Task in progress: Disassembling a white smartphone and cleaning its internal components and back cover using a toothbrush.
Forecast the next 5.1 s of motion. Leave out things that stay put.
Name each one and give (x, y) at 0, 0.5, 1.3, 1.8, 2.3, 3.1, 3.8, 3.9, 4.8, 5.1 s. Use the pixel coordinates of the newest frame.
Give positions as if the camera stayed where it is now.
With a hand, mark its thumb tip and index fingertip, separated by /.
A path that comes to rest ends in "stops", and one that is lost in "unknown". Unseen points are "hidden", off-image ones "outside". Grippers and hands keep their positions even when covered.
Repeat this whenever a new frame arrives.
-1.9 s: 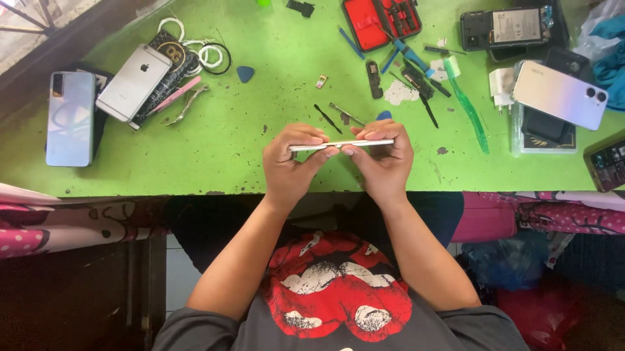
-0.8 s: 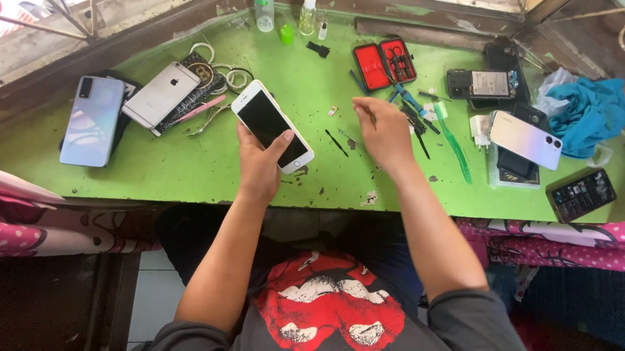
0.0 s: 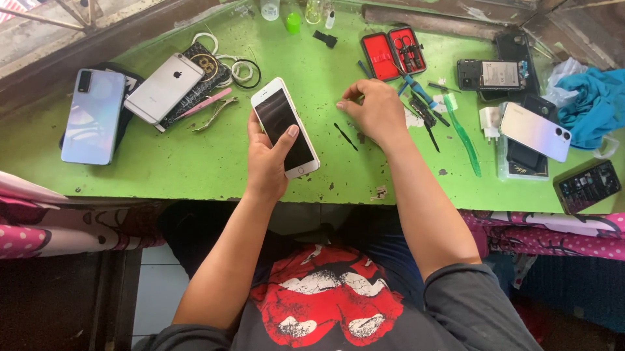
white smartphone: (285, 129) (286, 128) (294, 125) (294, 128) (292, 134) (293, 131) (291, 131) (291, 131) (281, 129) (301, 129)
small SIM card tray: (340, 103) (339, 103) (318, 133) (316, 140) (315, 129) hidden hidden hidden hidden hidden
left hand: (293, 128)/(260, 103) (289, 128)/(262, 104) (317, 139)/(313, 131) (315, 141)/(313, 134) (310, 146)/(270, 107) (315, 143)/(255, 106) (316, 143)/(247, 107) (314, 143)/(245, 107) (288, 132)/(246, 105) (298, 131)/(229, 105)
right hand: (343, 105)/(346, 100) (339, 102)/(343, 99) (323, 129)/(329, 128) (324, 134)/(331, 132) (322, 125)/(326, 128) (322, 123)/(325, 127) (320, 132)/(319, 132) (325, 134)/(317, 130) (310, 160)/(314, 142) (334, 151)/(327, 138)

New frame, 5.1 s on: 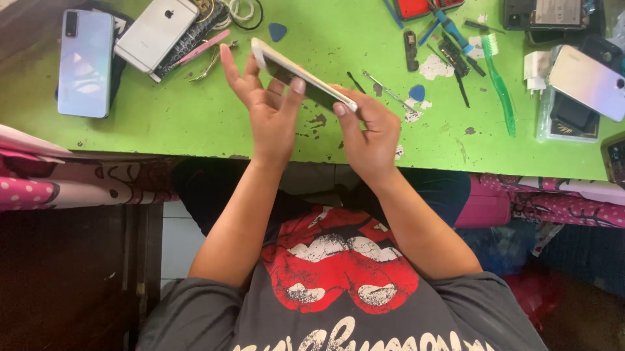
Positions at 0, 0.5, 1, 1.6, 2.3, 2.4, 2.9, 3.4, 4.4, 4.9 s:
white smartphone: (304, 78) (318, 91) (341, 99) (336, 91) (364, 88) (366, 92) (361, 90) (330, 81) (339, 87) (364, 101)
left hand: (301, 81)/(224, 51) (301, 90)/(279, 65) (328, 103)/(321, 90) (316, 96)/(309, 89) (343, 87)/(348, 81) (345, 88)/(351, 84) (342, 87)/(356, 85) (350, 93)/(326, 54) (323, 75)/(248, 37) (362, 101)/(363, 98)
right hand: (340, 105)/(333, 89) (345, 109)/(355, 80) (357, 102)/(367, 94) (365, 94)/(372, 80) (390, 91)/(391, 71) (385, 97)/(382, 84) (377, 97)/(371, 84) (351, 97)/(345, 81) (360, 105)/(359, 95) (371, 110)/(377, 103)

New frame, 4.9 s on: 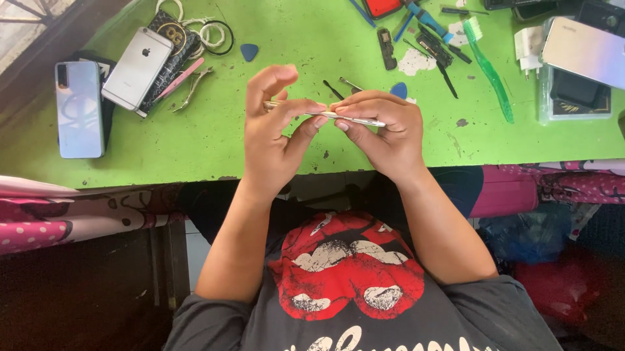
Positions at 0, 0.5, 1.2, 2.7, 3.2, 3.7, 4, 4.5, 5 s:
white smartphone: (325, 114) (319, 109) (322, 111) (335, 95) (256, 3) outside outside outside outside
blue-handled screwdriver: (431, 22) (431, 22) (431, 22) (431, 22) (431, 22) outside outside outside (451, 6)
left hand: (323, 114)/(323, 111) (317, 110)/(316, 104) (328, 114)/(330, 111) (308, 100)/(244, 57) (277, 6)/outside (313, 3)/outside outside outside outside
right hand: (336, 121)/(338, 114) (347, 115)/(348, 107) (354, 117)/(346, 111) (355, 105)/(373, 102) (381, 38)/(375, 19) outside outside outside (468, 40)/(466, 40)

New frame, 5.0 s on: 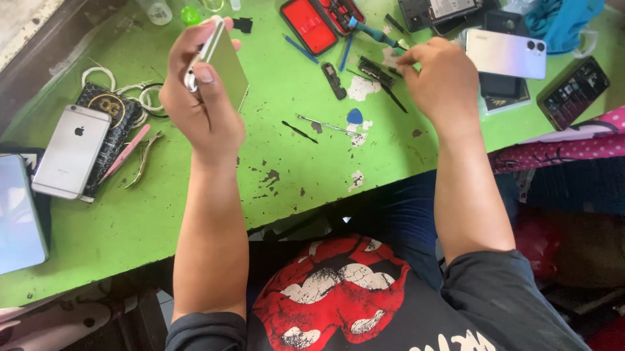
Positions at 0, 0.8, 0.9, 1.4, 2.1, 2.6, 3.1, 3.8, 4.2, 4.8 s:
white smartphone: (217, 60) (236, 78) (243, 81) (227, 79) (129, 86) (57, 219) (85, 265) (257, 161) (250, 166) (250, 174)
small dark precision screwdriver: hidden (316, 120) (312, 121) (333, 113) (389, 83) (404, 88) stops
small gray-black precision screwdriver: (397, 25) (397, 25) (397, 25) (397, 25) (397, 25) (397, 25) (397, 25) (397, 25) (397, 25) (377, 42)
left hand: (201, 66)/(208, 28) (289, 102)/(243, 47) (299, 110)/(250, 49) (284, 101)/(226, 48) (95, 73)/(59, 53) outside (23, 308)/outside (214, 160)/(207, 134) (217, 163)/(205, 141) (222, 166)/(214, 142)
right hand: (403, 64)/(401, 63) (319, 120)/(317, 124) (316, 123)/(311, 127) (334, 110)/(327, 113) (382, 85)/(388, 79) (222, 155)/(213, 135) (210, 190)/(188, 174) (372, 121)/(367, 119) (405, 19)/(401, 13) (374, 50)/(386, 21)

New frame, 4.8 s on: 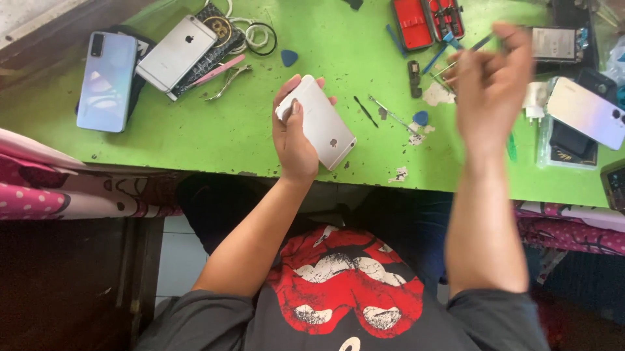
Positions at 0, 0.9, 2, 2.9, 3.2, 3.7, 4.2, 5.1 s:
white smartphone: (316, 122) (319, 121) (324, 118) (321, 118) (322, 118) (320, 120) (347, 105) (364, 85)
small gray-black precision screwdriver: (476, 47) (406, 114) (493, 62) (487, 103) stops
slim black precision screwdriver: (456, 75) (456, 75) (456, 75) (432, 91) (453, 58) (431, 21) (441, 14) (410, 84)
left hand: (297, 105)/(300, 82) (292, 104)/(299, 79) (300, 102)/(300, 79) (293, 104)/(299, 77) (296, 103)/(299, 80) (305, 109)/(306, 85) (356, 108)/(362, 84) (365, 82)/(376, 66)
right hand: (469, 55)/(493, 30) (406, 112)/(417, 114) (486, 48)/(484, 53) (448, 89)/(442, 90) (466, 47)/(472, 37) (429, 33)/(435, 2) (436, 24)/outside (395, 81)/(434, 53)

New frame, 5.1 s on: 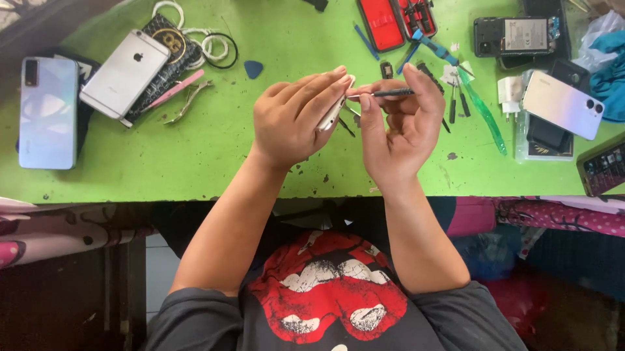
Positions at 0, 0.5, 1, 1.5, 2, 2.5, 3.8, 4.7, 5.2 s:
slim black precision screwdriver: (386, 94) (377, 95) (382, 96) (371, 96) (374, 103) (371, 108) stops
left hand: (337, 100)/(348, 82) (332, 104)/(347, 80) (334, 100)/(350, 81) (332, 100)/(349, 82) (347, 100)/(357, 86) stops
right hand: (368, 99)/(407, 72) (364, 100)/(397, 71) (377, 100)/(399, 90) (377, 90)/(412, 93) (380, 105)/(389, 97) (386, 112)/(401, 104) (366, 121)/(387, 112) (373, 119)/(392, 118) (375, 119)/(398, 117)

